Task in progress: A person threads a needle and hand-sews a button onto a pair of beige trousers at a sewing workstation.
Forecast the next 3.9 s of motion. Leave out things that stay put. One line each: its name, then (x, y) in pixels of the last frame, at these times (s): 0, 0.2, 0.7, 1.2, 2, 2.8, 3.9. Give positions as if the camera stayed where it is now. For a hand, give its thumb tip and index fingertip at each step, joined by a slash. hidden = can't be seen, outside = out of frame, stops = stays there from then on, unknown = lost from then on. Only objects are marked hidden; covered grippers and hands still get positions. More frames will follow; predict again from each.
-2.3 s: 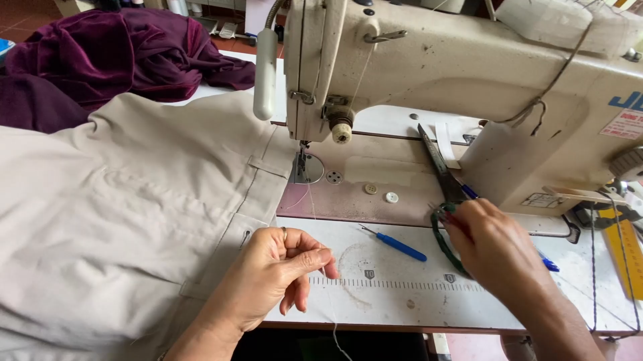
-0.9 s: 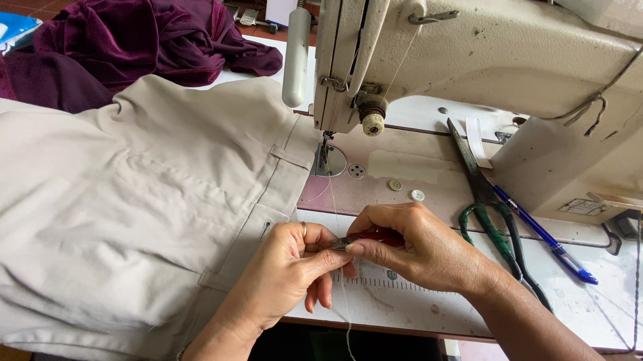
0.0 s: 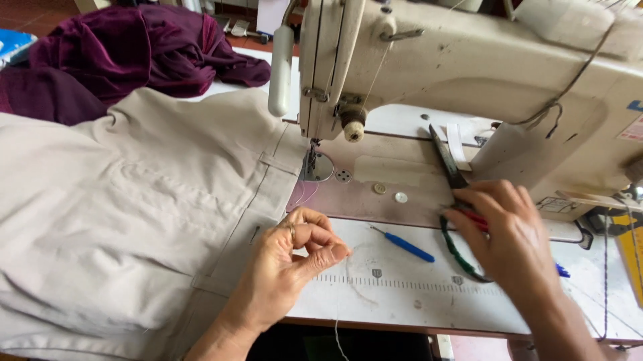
hand sewing needle: hidden hidden (379, 294) (424, 296) (417, 325) (401, 325) (423, 315)
length of white thread: (337, 316) (361, 325) outside (490, 310) (415, 326) (394, 326) (443, 358)
left hand: (346, 249)/(342, 260) (359, 262)/(363, 265) (367, 299)/(370, 296) unknown
right hand: (445, 216)/(453, 199) (403, 281)/(375, 237) (391, 293)/(391, 301) (443, 293)/(459, 317) (424, 314)/(429, 325) (415, 324)/(447, 353) (433, 312)/(462, 335)

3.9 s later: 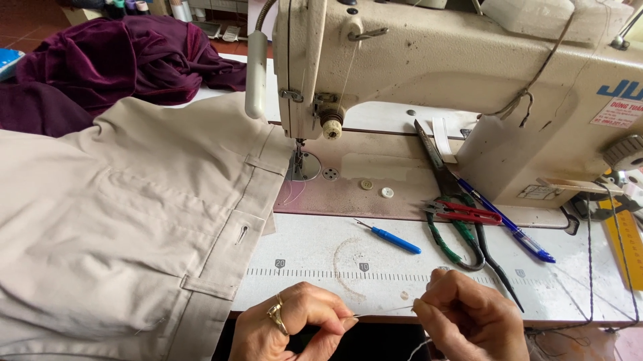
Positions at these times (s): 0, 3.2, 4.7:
hand sewing needle: (403, 308) hidden (237, 216)
length of white thread: (418, 347) hidden (288, 269)
left hand: (343, 318)/(340, 336) (216, 330)/(224, 325) (229, 250)/(227, 229)
right hand: (412, 304)/(440, 325) (196, 316)/(219, 341) (243, 214)/(243, 216)

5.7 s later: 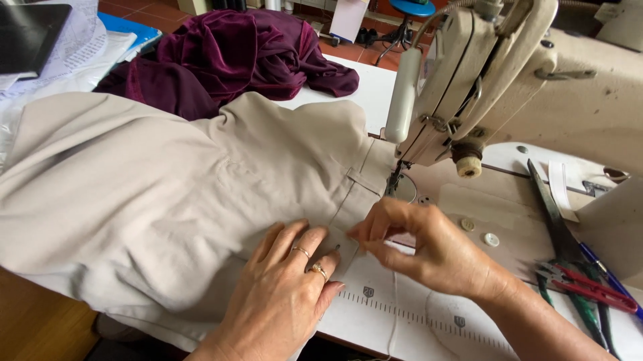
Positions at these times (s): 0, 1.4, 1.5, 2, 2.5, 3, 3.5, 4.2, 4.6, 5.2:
beige trousers: (196, 206) (196, 206) (196, 206) (196, 206) (196, 206) (202, 206) (204, 203) (202, 203) (203, 202) (210, 198)
hand sewing needle: (355, 254) (362, 249) (363, 249) (363, 250) (362, 251) (363, 249) (363, 249) (363, 247) (365, 246) (372, 229)
length of white thread: (394, 311) (401, 281) (403, 284) (404, 287) (404, 289) (404, 288) (404, 286) (404, 284) (405, 284) (412, 269)
left hand: (341, 288)/(332, 258) (338, 261)/(336, 248) (340, 272)/(338, 255) (329, 297)/(340, 264) (326, 295)/(340, 260) (336, 274)/(335, 263) (354, 273)/(350, 270) (365, 272)/(333, 282) (341, 274)/(334, 289) (363, 259)/(350, 272)
right hand: (365, 248)/(378, 253) (362, 237)/(376, 236) (362, 237)/(376, 236) (361, 238)/(374, 236) (360, 238)/(373, 236) (361, 238)/(372, 236) (360, 237)/(374, 235) (361, 235)/(376, 233) (361, 235)/(376, 232) (378, 216)/(393, 215)

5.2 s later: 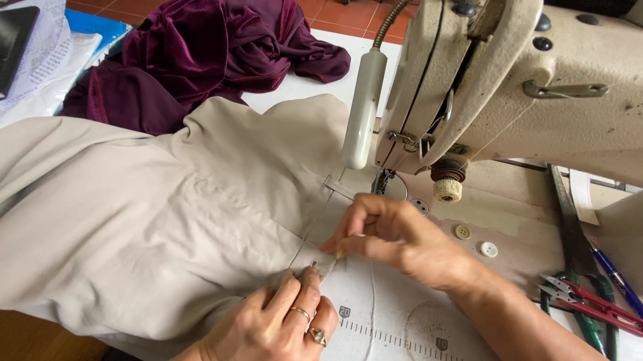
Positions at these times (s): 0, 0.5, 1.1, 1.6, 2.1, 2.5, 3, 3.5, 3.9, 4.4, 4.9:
beige trousers: (173, 223) (164, 226) (163, 230) (164, 231) (164, 232) (158, 240) (166, 234) (153, 232) (166, 231) (149, 232) (168, 232)
hand sewing needle: (334, 263) (348, 286) (332, 276) (317, 285) (321, 271) (320, 271) (313, 287) (321, 285) (318, 286) stops
length of white thread: (373, 311) (371, 311) (362, 317) (362, 336) (356, 284) (352, 296) (349, 320) (341, 271) (347, 277) stops
left hand: (319, 300)/(307, 311) (300, 304)/(296, 320) (301, 310)/(297, 323) (295, 313)/(297, 321) unknown
right hand: (341, 248)/(358, 246) (352, 272)/(371, 269) (339, 272)/(355, 269) (327, 268)/(340, 273) (330, 256)/(345, 262) (332, 256)/(346, 264) (322, 278)/(338, 284) (329, 279)/(345, 280) (328, 281)/(339, 284) stops

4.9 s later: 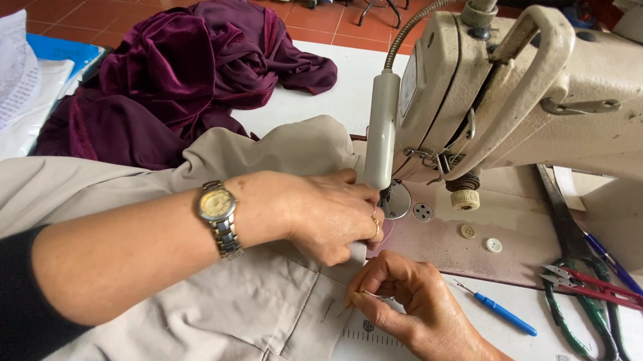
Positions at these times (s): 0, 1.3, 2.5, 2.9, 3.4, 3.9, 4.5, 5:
beige trousers: (181, 271) (191, 273) (189, 287) (188, 286) (187, 287) stops
hand sewing needle: (346, 308) (345, 308) (336, 313) (334, 312) stops
length of white thread: (378, 296) (375, 295) (343, 328) (338, 322) (338, 318) (335, 317) (334, 318) (332, 321)
left hand: (337, 194)/(333, 199) (329, 295)/(346, 283) (329, 295)/(323, 275) (328, 294)/(324, 284) (329, 294)/(324, 285) (327, 292)/(321, 278) (327, 292)/(321, 271) (327, 292)/(321, 269)
right hand: (355, 299)/(366, 303) (354, 298)/(364, 303) (354, 320)/(340, 334) (347, 317)/(334, 325) (353, 312)/(336, 320) (350, 312)/(334, 318) (346, 309)/(334, 317) (345, 313)/(329, 321)

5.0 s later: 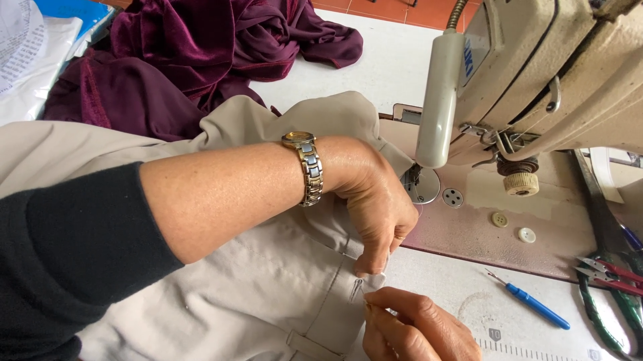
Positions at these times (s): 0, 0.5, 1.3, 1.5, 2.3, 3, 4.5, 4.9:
beige trousers: (211, 269) (210, 270) (210, 272) (210, 272) (209, 272) (200, 278) (232, 247) (236, 242)
hand sewing needle: (363, 296) (365, 295) (366, 294) (361, 295) (358, 287) (378, 304) hidden hidden
length of white thread: (369, 308) (370, 306) (370, 303) (364, 303) (361, 293) (375, 269) (436, 290) (435, 290)
left hand: (362, 277)/(357, 252) (362, 277)/(355, 255) (361, 278)/(360, 247) (360, 277)/(364, 242) (360, 278)/(355, 253) (353, 271)/(371, 246) (378, 257)/(387, 269) (375, 261)/(388, 271)
right hand: (381, 299)/(367, 307) (381, 296)/(369, 309) (382, 297)/(368, 303) (376, 296)/(366, 305) (371, 284)/(368, 299) (394, 262)/(383, 273) (431, 244)/(442, 272) (431, 243)/(445, 270)

